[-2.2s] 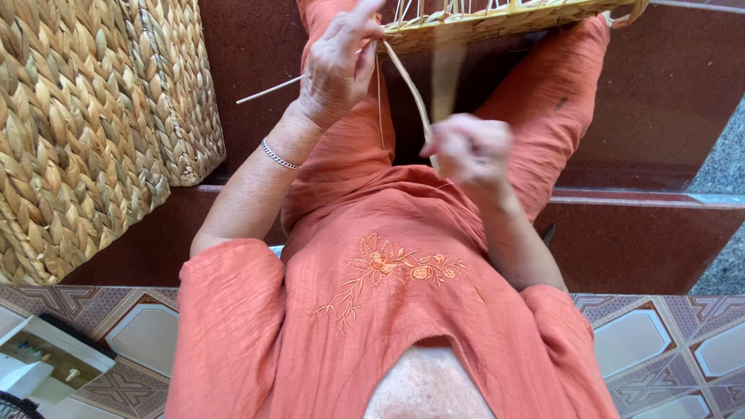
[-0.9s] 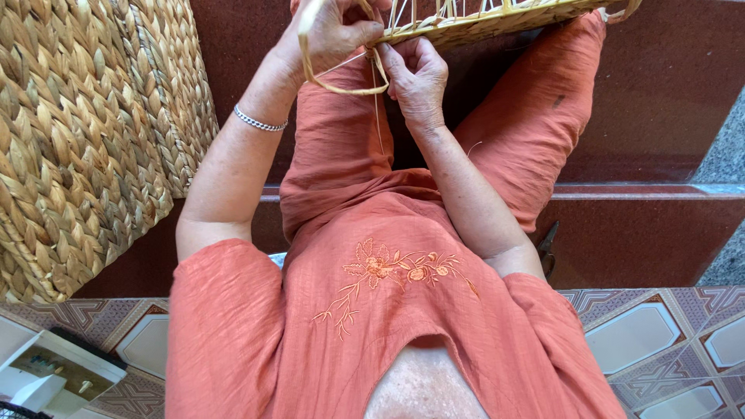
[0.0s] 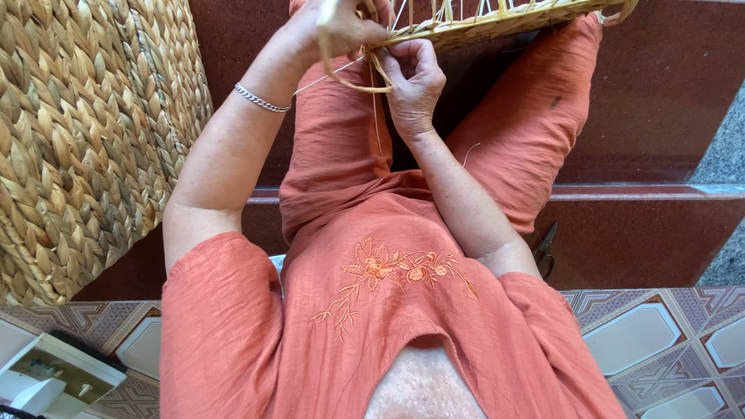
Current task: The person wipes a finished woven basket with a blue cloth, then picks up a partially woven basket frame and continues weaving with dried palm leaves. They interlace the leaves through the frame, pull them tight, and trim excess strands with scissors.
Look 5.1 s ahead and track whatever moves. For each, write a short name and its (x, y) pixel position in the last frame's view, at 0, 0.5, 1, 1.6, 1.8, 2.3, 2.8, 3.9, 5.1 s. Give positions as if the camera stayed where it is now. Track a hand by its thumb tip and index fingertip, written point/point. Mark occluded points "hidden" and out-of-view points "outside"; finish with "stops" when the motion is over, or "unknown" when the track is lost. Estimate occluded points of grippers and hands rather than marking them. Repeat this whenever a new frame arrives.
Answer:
dried palm leaf strand: (329, 70) (329, 77) (327, 66) (397, 99) (385, 100) (421, 61) (463, 94) (315, 86) (353, 69)
left hand: (384, 33)/(384, 26) (378, 35)/(387, 4) (375, 38)/(378, 3) (376, 37)/(372, 28) (372, 39)/(371, 29) (376, 56)/(376, 31) (379, 40)/(376, 32) (376, 14)/(377, 2) (390, 34)/(388, 12)
right hand: (381, 50)/(394, 52) (383, 46)/(388, 45) (380, 48)/(385, 48) (421, 134)/(425, 111) (383, 85)/(383, 75) (424, 65)/(436, 63) (513, 111)/(503, 107) (402, 49)/(406, 52) (390, 55)/(401, 47)

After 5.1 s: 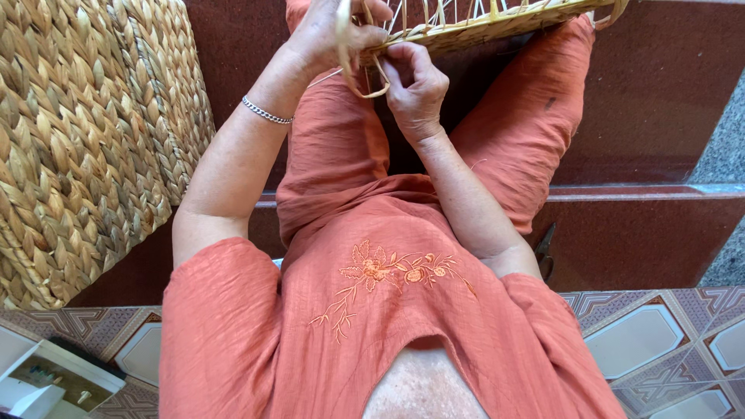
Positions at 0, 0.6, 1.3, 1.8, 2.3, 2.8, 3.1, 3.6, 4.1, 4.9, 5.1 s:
dried palm leaf strand: (347, 72) (400, 91) (416, 76) (448, 96) (405, 111) (321, 54) (348, 62) (384, 40) (347, 45) (409, 62) (419, 65)
left hand: (382, 37)/(380, 17) (375, 32)/(379, 27) (371, 47)/(371, 27) (365, 50)/(373, 19) (350, 42)/outside (375, 5)/outside (392, 30)/(388, 16) (389, 30)/(391, 21) (375, 0)/(379, 5) (384, 56)/(387, 30) (385, 52)/(389, 34)
right hand: (383, 58)/(392, 50) (424, 127)/(431, 116) (423, 85)/(427, 93) (478, 112)/(466, 106) (418, 126)/(419, 150) (402, 49)/(403, 52) (394, 45)/(398, 55) (394, 51)/(400, 49) (405, 73)/(414, 73) (410, 62)/(415, 66) (426, 70)/(434, 71)

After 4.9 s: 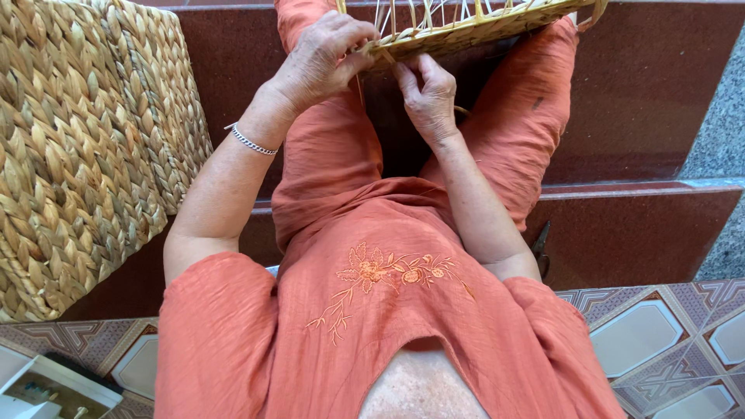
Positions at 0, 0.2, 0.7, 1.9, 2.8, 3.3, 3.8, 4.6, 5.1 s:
dried palm leaf strand: (398, 68) (409, 70) (387, 115) (386, 76) (399, 38) (394, 32) (382, 83) (359, 87) (390, 69)
left hand: (373, 61)/(376, 36) (374, 58)/(377, 40) (366, 31)/(363, 39) (375, 25)/(380, 13) (392, 34)/(388, 24) (387, 52)/(380, 30) (366, 54)/(378, 38) (374, 47)/(378, 39) (372, 54)/(371, 45)
right hand: (400, 68)/(404, 71) (416, 74)/(424, 76) (392, 132)/(403, 137) (444, 61)/(423, 82) (387, 50)/(398, 58) (388, 59)/(396, 57) (391, 124)/(390, 115) (368, 95)/(368, 95) (389, 81)/(391, 94)

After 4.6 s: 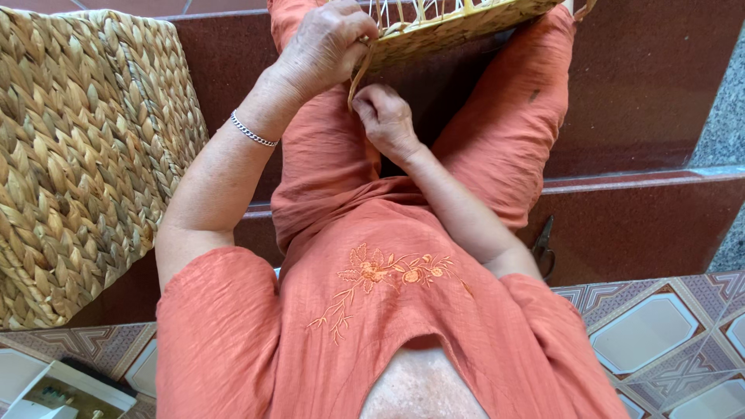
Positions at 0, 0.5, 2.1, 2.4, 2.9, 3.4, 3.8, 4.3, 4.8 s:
dried palm leaf strand: (354, 87) (384, 68) hidden (361, 43) (384, 39) (379, 35) (391, 72) (384, 62) (406, 67)
right hand: (363, 95)/(363, 94) (384, 79)/(386, 92) (418, 47)/(406, 48) (388, 56)/(390, 59) (384, 54)/(396, 60) (382, 54)/(394, 53) (411, 108)/(413, 101) (387, 80)/(388, 69) (419, 74)/(422, 80)

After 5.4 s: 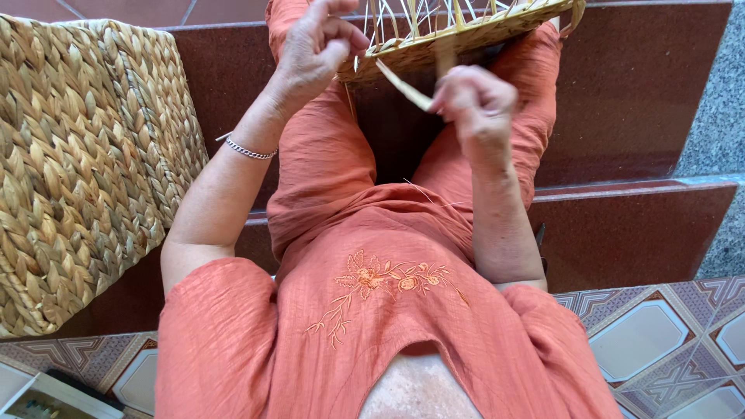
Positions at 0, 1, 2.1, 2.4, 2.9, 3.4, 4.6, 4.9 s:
partially woven basket frame: (454, 28) (456, 33) (457, 32) (456, 32) outside outside outside outside
dried palm leaf strand: (419, 98) (346, 45) (359, 49) (379, 62) (397, 71) (426, 56) (418, 87) (419, 74)
left hand: (340, 46)/(354, 5) (386, 44)/(385, 38) (386, 54)/(381, 45) (374, 45)/(383, 43) (374, 66)/(382, 50) (383, 26)/(384, 23) (379, 18)/(386, 16) (386, 30)/(382, 27)
right hand: (449, 79)/(439, 98) (393, 65)/(400, 76) (387, 63)/(391, 70) (412, 95)/(418, 96) (391, 95)/(411, 77) (410, 43)/(420, 47) (433, 90)/(418, 71) (455, 69)/(439, 74)

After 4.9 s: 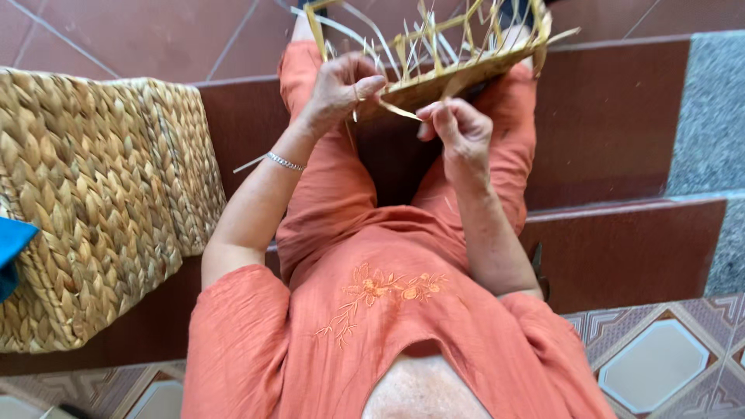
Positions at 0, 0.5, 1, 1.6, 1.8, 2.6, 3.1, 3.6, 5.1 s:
partially woven basket frame: (431, 52) (437, 67) (442, 75) (441, 73) (440, 71) (439, 72) (437, 74) (436, 70) (439, 68)
dried palm leaf strand: (407, 114) (392, 126) (382, 85) (388, 87) (384, 90) (400, 136) (397, 112) (432, 104) (389, 84)
left hand: (378, 81)/(375, 78) (381, 88)/(382, 83) (379, 82)/(380, 77) (386, 89)/(385, 76) (383, 96)/(386, 85) (367, 96)/(379, 89) (380, 101)/(375, 91) (367, 96)/(380, 80) (378, 64)/(381, 67)
right hand: (437, 109)/(424, 113) (421, 100)/(412, 126) (390, 103)/(399, 109) (390, 102)/(400, 108) (390, 110)/(396, 106) (416, 168)/(422, 153) (401, 117)/(408, 122) (439, 108)/(429, 99) (411, 88)/(404, 97)

